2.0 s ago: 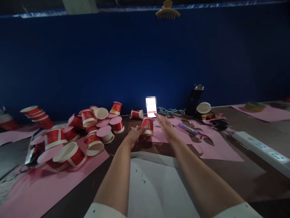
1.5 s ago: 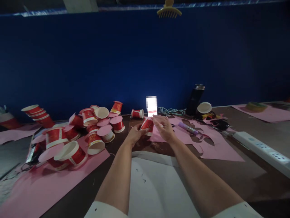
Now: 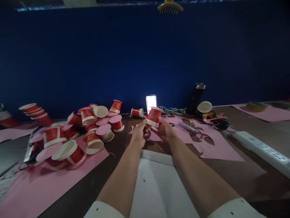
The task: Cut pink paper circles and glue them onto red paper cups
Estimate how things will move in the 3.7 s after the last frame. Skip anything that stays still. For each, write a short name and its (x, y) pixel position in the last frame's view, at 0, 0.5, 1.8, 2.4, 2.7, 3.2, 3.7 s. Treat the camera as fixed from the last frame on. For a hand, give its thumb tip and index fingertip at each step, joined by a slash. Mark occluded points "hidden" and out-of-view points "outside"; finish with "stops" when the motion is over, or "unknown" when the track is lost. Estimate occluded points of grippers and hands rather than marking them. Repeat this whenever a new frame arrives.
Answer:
red paper cup with pink circle: (154, 117) (146, 114) (153, 120) (154, 120) (150, 123) (150, 124) (153, 121)
left hand: (147, 119)/(147, 124) (148, 122)/(149, 123) (147, 127)/(149, 127) (142, 121)/(146, 125) (140, 118)/(146, 121) (147, 122)/(145, 122) (143, 120)/(144, 123)
right hand: (159, 117)/(154, 117) (154, 120)/(153, 116) (160, 116)/(156, 118) (159, 117)/(158, 117) (153, 121)/(154, 116) (152, 121)/(151, 118) (158, 118)/(156, 118)

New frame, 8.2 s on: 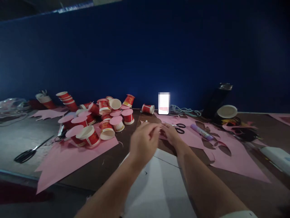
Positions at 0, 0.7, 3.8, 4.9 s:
left hand: (157, 127)/(161, 126) (160, 121)/(162, 121) (163, 125)/(163, 126) (157, 120)/(160, 126)

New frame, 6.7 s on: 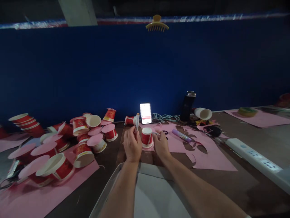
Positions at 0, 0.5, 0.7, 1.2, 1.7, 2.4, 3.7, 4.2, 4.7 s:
red paper cup: (147, 137) (147, 137) (145, 136) (147, 137) (143, 134) (137, 131) (139, 130) (139, 130) (139, 125)
white and orange pen: (137, 123) (160, 129) (163, 140) (154, 138) (157, 136) (163, 133) (157, 132) (161, 128) (160, 129)
left hand: (138, 132)/(136, 126) (151, 139)/(153, 130) (143, 137)/(141, 126) (145, 142)/(142, 131) (139, 131)/(146, 137) (137, 134)/(136, 134) (152, 136)/(153, 147) (146, 140)/(141, 139) (138, 127)/(137, 128)
right hand: (153, 132)/(154, 129) (153, 132)/(150, 133) (156, 131)/(154, 128) (145, 140)/(152, 128) unknown

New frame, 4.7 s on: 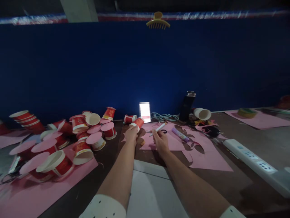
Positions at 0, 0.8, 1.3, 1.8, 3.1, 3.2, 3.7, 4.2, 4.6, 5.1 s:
red paper cup: (137, 125) (149, 129) (138, 131) stops
white and orange pen: (159, 129) (161, 132) (158, 133) (154, 137) stops
left hand: (137, 126)/(136, 127) (143, 133)/(145, 134) (139, 134)/(139, 135) (141, 135)/(140, 136) stops
right hand: (153, 129)/(151, 133) (157, 127)/(156, 124) (152, 131)/(151, 125) (147, 136)/(144, 133) stops

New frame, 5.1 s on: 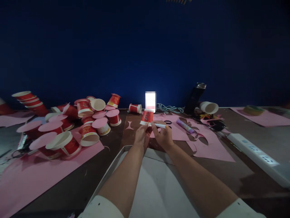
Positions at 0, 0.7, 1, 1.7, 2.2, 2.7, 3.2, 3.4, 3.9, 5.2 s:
left hand: (149, 122)/(148, 123) (148, 123)/(148, 124) (146, 123)/(146, 124) (146, 124)/(147, 124) (146, 124)/(146, 124) (145, 124)/(145, 124) (144, 124)/(145, 124) (144, 124)/(145, 124) (144, 124)/(144, 124) (142, 123)/(143, 124)

